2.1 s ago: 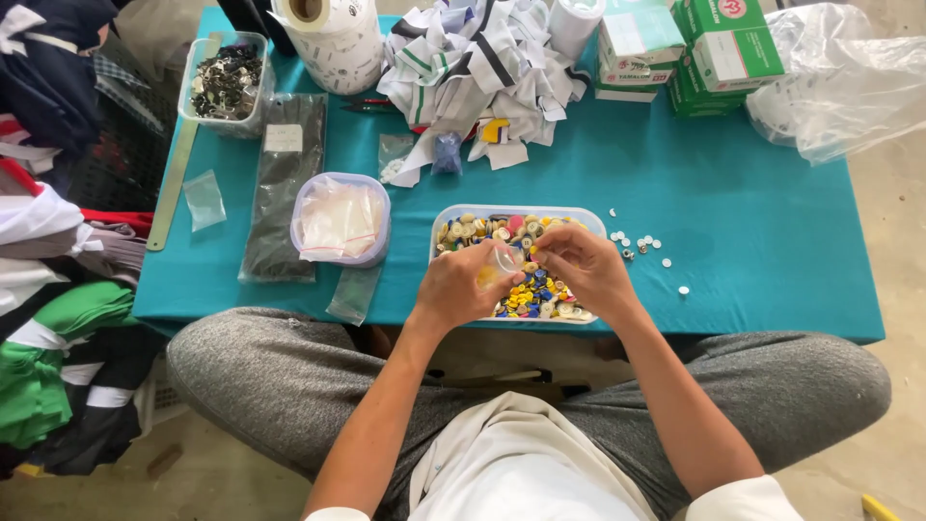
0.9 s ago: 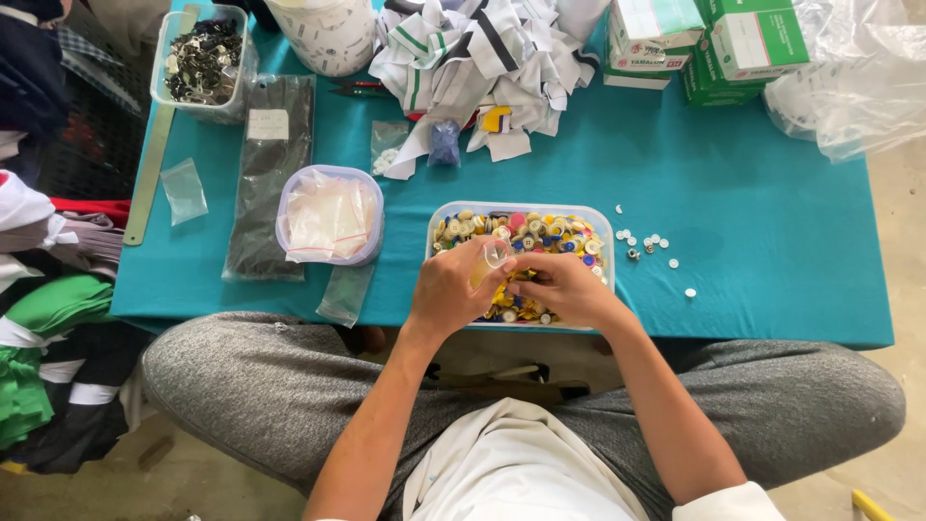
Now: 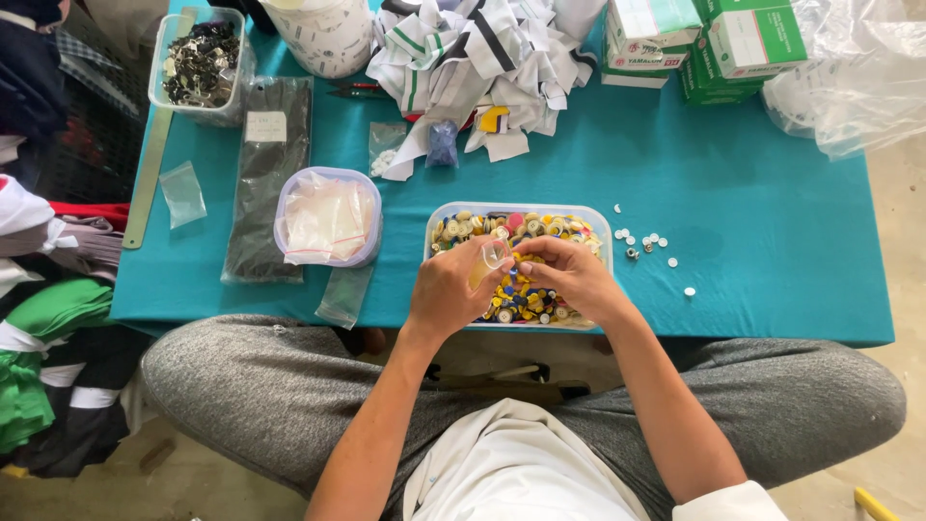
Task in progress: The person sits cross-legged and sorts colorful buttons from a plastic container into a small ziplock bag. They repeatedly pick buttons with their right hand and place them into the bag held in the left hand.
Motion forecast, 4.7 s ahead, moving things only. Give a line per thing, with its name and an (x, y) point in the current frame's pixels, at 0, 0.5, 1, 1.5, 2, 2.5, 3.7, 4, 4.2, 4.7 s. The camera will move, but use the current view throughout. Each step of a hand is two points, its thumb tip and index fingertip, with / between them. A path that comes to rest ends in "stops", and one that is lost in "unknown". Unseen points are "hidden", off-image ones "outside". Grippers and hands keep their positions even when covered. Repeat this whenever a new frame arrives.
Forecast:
small bunch of yellow buttons: (525, 262) (527, 261) (525, 258) hidden hidden hidden (547, 258) hidden hidden hidden
right hand: (520, 268)/(510, 250) (534, 261)/(515, 241) (534, 252)/(519, 243) (525, 261)/(520, 243) (529, 259)/(525, 240) (538, 254)/(534, 235) (546, 251)/(542, 241) (541, 253)/(545, 240) (543, 252)/(542, 236) (540, 257)/(530, 237)

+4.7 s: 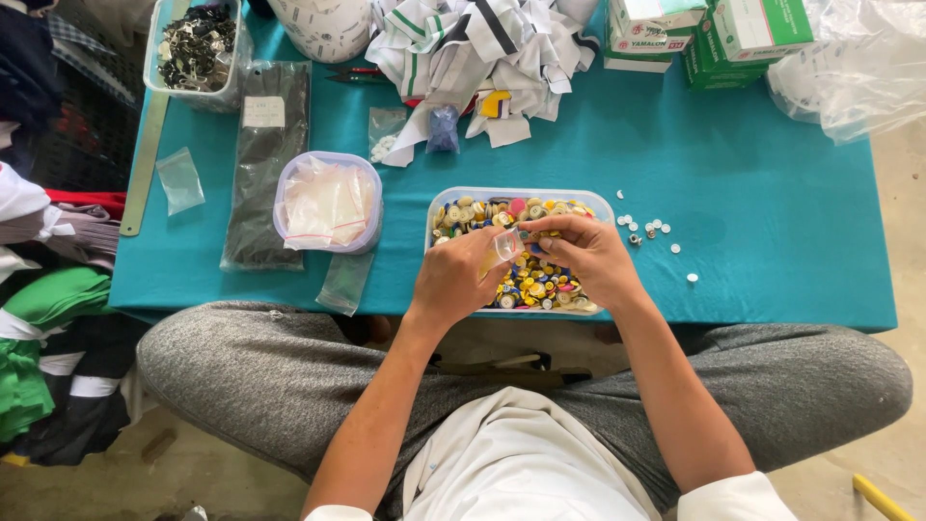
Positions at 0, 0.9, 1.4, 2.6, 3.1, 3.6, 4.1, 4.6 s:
right hand: (541, 244)/(530, 224) (553, 240)/(540, 213) (543, 249)/(535, 233) (537, 259)/(522, 238) (555, 233)/(544, 205) (544, 242)/(536, 221) (533, 253)/(520, 239) (529, 236)/(520, 221)

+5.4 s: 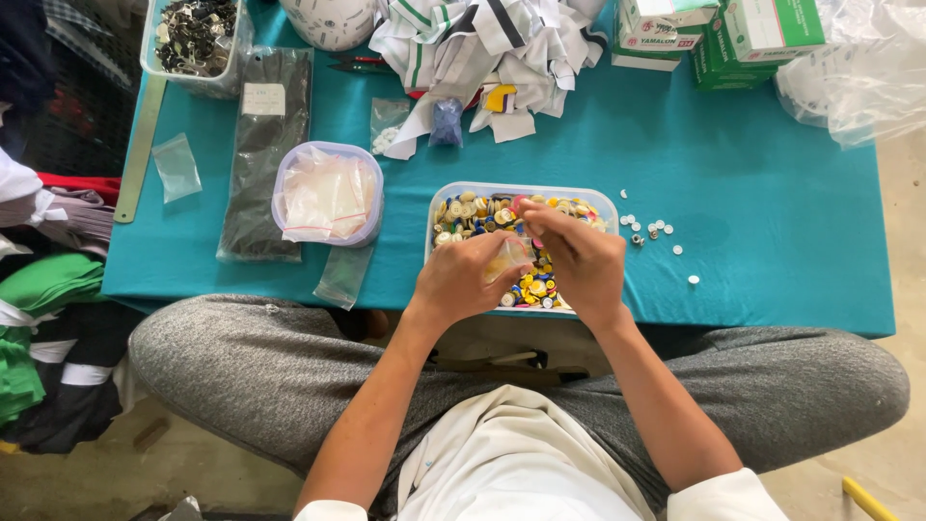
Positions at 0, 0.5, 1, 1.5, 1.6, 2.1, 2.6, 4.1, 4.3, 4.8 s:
small clear ziplock bag with yellow buttons: (508, 258) (508, 257) (506, 254) (497, 242) (497, 242) (501, 249) (506, 261) (511, 255) (508, 241) (478, 224)
left hand: (527, 266)/(519, 242) (526, 267)/(515, 240) (526, 268)/(515, 239) (522, 250)/(513, 230) (521, 250)/(514, 231) (525, 256)/(513, 236) (531, 275)/(525, 245) (534, 274)/(530, 244) (526, 269)/(513, 235) (509, 231)/(486, 223)
right hand: (539, 224)/(523, 212) (556, 223)/(546, 208) (538, 239)/(533, 218) (545, 267)/(538, 261) (547, 264)/(535, 262) (563, 243)/(559, 231) (543, 248)/(537, 232) (557, 237)/(544, 231) (568, 230)/(564, 218) (517, 268)/(501, 248)

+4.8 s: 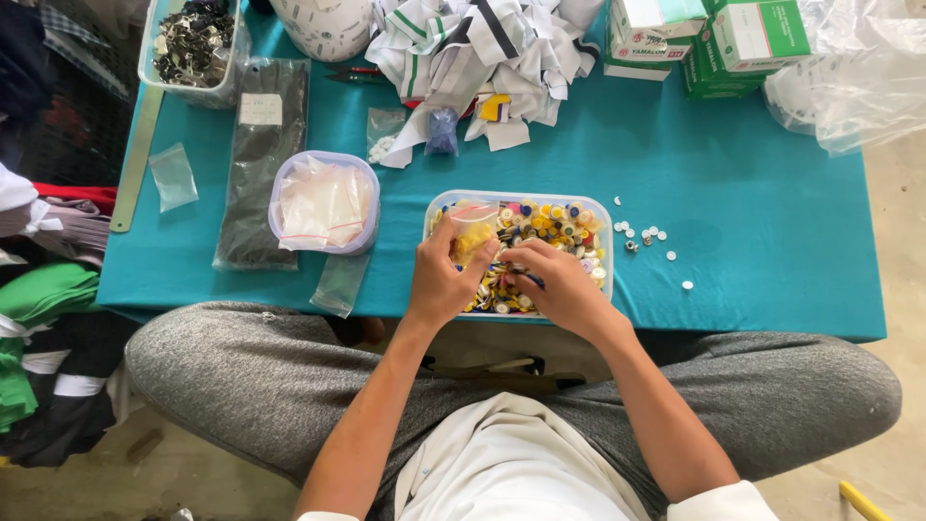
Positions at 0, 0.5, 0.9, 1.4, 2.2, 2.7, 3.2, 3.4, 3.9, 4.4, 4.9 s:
small clear ziplock bag with yellow buttons: (473, 232) (479, 231) (477, 235) (478, 239) (476, 239) (475, 240) (490, 255) (501, 270) (475, 245) stops
left hand: (504, 238)/(481, 230) (516, 241)/(489, 236) (505, 240)/(485, 212) (503, 241)/(485, 221) (500, 244)/(486, 216) (499, 241)/(485, 213) (517, 264)/(506, 229) (523, 279)/(518, 250) (497, 246)/(498, 232) stops
right hand: (513, 275)/(497, 255) (562, 244)/(539, 230) (518, 275)/(504, 241) (506, 278)/(495, 258) (533, 255)/(519, 229) (529, 252)/(518, 238) (527, 252)/(523, 243) (524, 259)/(526, 255) (510, 275)/(503, 259) (531, 248)/(517, 239) (531, 255)/(515, 244)

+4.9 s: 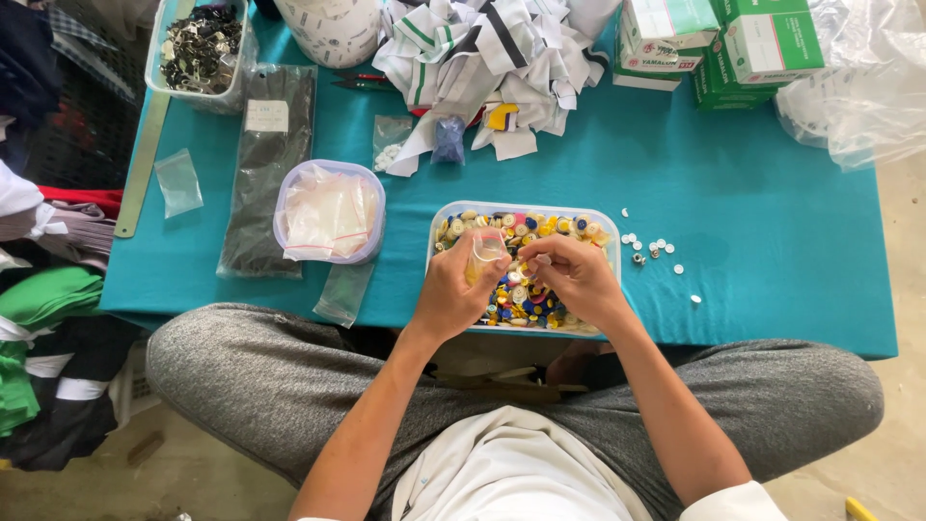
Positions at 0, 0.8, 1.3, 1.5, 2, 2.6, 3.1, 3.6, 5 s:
small clear ziplock bag with yellow buttons: (486, 253) (507, 281) (490, 254) (491, 250) (489, 255) (507, 287) (509, 282) (487, 273) (483, 275)
left hand: (509, 255)/(506, 237) (533, 289)/(521, 254) (510, 267)/(500, 240) (515, 270)/(498, 244) (512, 261)/(506, 241) (530, 293)/(528, 281) (525, 285)/(529, 270) (506, 269)/(503, 260) (508, 270)/(499, 260)
right hand: (536, 262)/(521, 252) (541, 265)/(530, 242) (555, 252)/(546, 240) (556, 251)/(550, 237) (553, 255)/(548, 242) (528, 285)/(516, 280) (554, 268)/(542, 259) (518, 288)/(517, 254) (545, 268)/(538, 255)

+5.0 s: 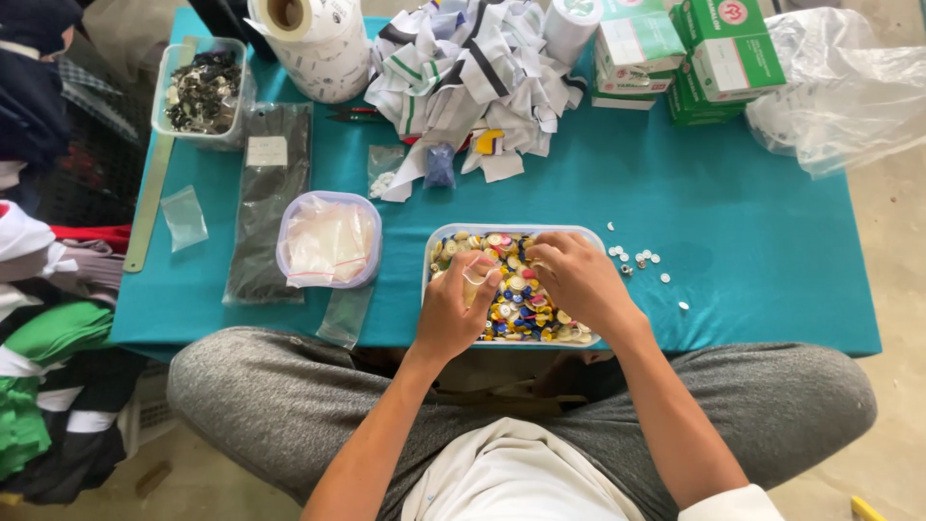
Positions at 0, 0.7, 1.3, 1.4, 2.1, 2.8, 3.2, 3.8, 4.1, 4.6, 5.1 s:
small clear ziplock bag with yellow buttons: (476, 279) (478, 276) (471, 269) (472, 266) (491, 255) (491, 259) (499, 266) (505, 270) (523, 271) (485, 257) (490, 259)
left hand: (500, 273)/(491, 264) (502, 271)/(492, 261) (494, 267)/(492, 264) (494, 261)/(492, 261) (511, 252)/(513, 247) (509, 257)/(512, 244) (521, 275)/(505, 250) (525, 281)/(506, 254) (535, 279)/(523, 263) (508, 257)/(502, 240) (509, 262)/(507, 247)
right hand: (537, 271)/(530, 259) (536, 268)/(527, 257) (558, 247)/(534, 237) (562, 248)/(536, 238) (567, 254)/(544, 245) (534, 275)/(530, 267) (542, 265)/(535, 260) (550, 254)/(551, 261) (546, 264)/(535, 262) (533, 303)/(523, 262) (528, 270)/(530, 270)

